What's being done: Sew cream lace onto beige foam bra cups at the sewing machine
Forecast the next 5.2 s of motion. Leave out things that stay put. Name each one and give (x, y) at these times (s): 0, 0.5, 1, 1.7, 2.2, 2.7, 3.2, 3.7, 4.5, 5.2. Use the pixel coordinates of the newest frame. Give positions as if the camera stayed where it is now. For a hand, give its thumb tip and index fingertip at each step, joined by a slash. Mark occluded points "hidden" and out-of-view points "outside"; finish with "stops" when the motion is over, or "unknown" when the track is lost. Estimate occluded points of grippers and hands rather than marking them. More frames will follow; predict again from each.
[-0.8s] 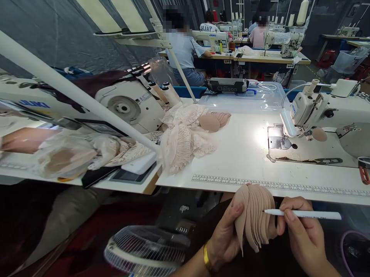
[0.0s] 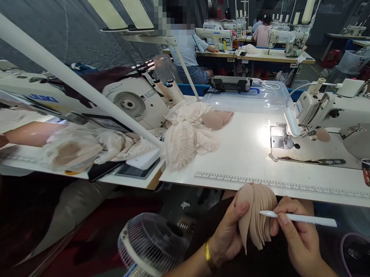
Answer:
stack of beige foam bra cups: (256, 215) (256, 215) (256, 215) (256, 213) (256, 212) (256, 211) (256, 213) (266, 192) (256, 189) (253, 203)
white marking pen: (298, 218) (301, 217) (297, 219) (294, 221) (295, 223) (292, 226) (297, 219) (289, 195) (295, 213) (312, 200)
left hand: (246, 203)/(255, 186) (249, 203)/(256, 186) (249, 203)/(257, 189) (251, 202)/(257, 185) (249, 201)/(255, 184) (251, 202)/(256, 183) (248, 201)/(255, 187) (265, 213)/(264, 164) (243, 189)/(254, 176) (243, 203)/(252, 180)
right hand: (284, 215)/(277, 217) (284, 215)/(277, 215) (281, 217)/(273, 216) (277, 220)/(270, 220) (275, 221)/(269, 221) (270, 223)/(265, 221) (283, 214)/(275, 209) (263, 203)/(267, 179) (277, 208)/(288, 181) (298, 190)/(292, 185)

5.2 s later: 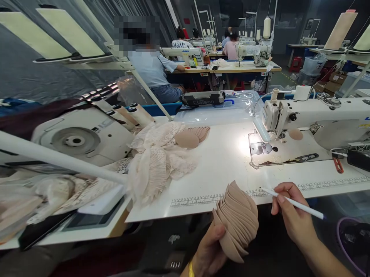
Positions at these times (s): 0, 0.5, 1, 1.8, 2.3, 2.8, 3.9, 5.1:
stack of beige foam bra cups: (238, 221) (238, 223) (237, 225) (235, 226) (236, 229) (236, 227) (235, 228) (234, 224)
white marking pen: (293, 202) (286, 198) (281, 203) (292, 245) (280, 253) (282, 205) (275, 203) (282, 204)
left hand: (225, 225)/(236, 195) (225, 229)/(240, 196) (226, 235)/(243, 203) (227, 244)/(244, 217) (228, 248)/(244, 223) (225, 233)/(245, 208) (222, 232)/(247, 217) (221, 230)/(239, 217)
right hand: (279, 195)/(274, 191) (277, 193)/(273, 203) (271, 202)/(265, 210) (269, 236)/(259, 236) (261, 250)/(251, 252) (275, 205)/(266, 208) (270, 199)/(263, 211) (277, 201)/(268, 212)

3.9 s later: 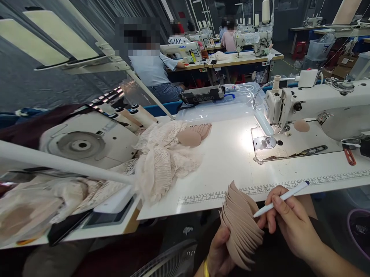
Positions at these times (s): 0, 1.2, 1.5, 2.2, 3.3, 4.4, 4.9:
white marking pen: (282, 199) (289, 200) (286, 198) (285, 201) (286, 204) (283, 211) (282, 213)
left hand: (228, 229)/(253, 213) (227, 226)/(245, 213) unknown
right hand: (276, 196)/(269, 207) (284, 198)/(275, 209) (279, 195)/(271, 204) (278, 199)/(270, 213) (278, 204)/(272, 218) (272, 211)/(264, 220) (270, 217)/(262, 224)

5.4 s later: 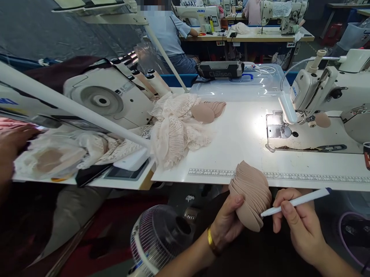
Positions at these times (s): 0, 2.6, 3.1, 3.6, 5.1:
white marking pen: (296, 202) hidden outside outside hidden

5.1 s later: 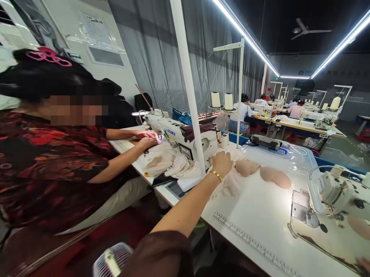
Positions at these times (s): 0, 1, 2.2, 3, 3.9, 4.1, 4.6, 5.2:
black thread snips: hidden (342, 276) (333, 253) (358, 255) stops
cream lace piece: (227, 169) (242, 174) (281, 224) (279, 214) (285, 242) (289, 242) (285, 198) (289, 204)
single beige foam bra cup: hidden hidden hidden hidden (280, 223) (278, 234) (285, 207) (300, 216)
left hand: (244, 159)/(241, 154) (258, 155)/(259, 157) (271, 219)/(276, 215) (280, 188)/(280, 190) (279, 212)/(276, 212) (291, 234)/(300, 221) (277, 211)/(281, 205) (294, 220)/(291, 225)

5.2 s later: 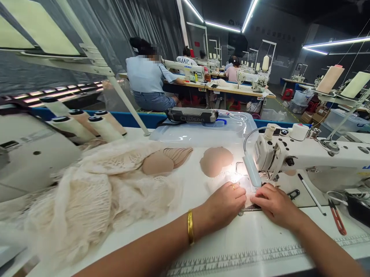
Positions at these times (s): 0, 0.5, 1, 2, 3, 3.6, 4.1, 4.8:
cream lace piece: (234, 185) (229, 184) (232, 178) (237, 187) (218, 222) (221, 258) (225, 240) (232, 222)
single beige foam bra cup: (246, 193) (247, 196) (247, 197) (247, 198) hidden (230, 262) (233, 246) (240, 234)
left hand: (241, 201)/(238, 209) (243, 201)/(240, 207) (245, 192)/(242, 196) (244, 187)/(245, 190) (213, 273)/outside (230, 272)/(237, 238) (219, 226)/(229, 216) (234, 224)/(245, 218)
right hand: (263, 201)/(250, 204) (264, 202)/(252, 205) (261, 197)/(250, 196) (263, 196)/(252, 194) (244, 223)/(250, 199) (256, 227)/(248, 205) (246, 240)/(255, 207) (248, 255)/(259, 204)

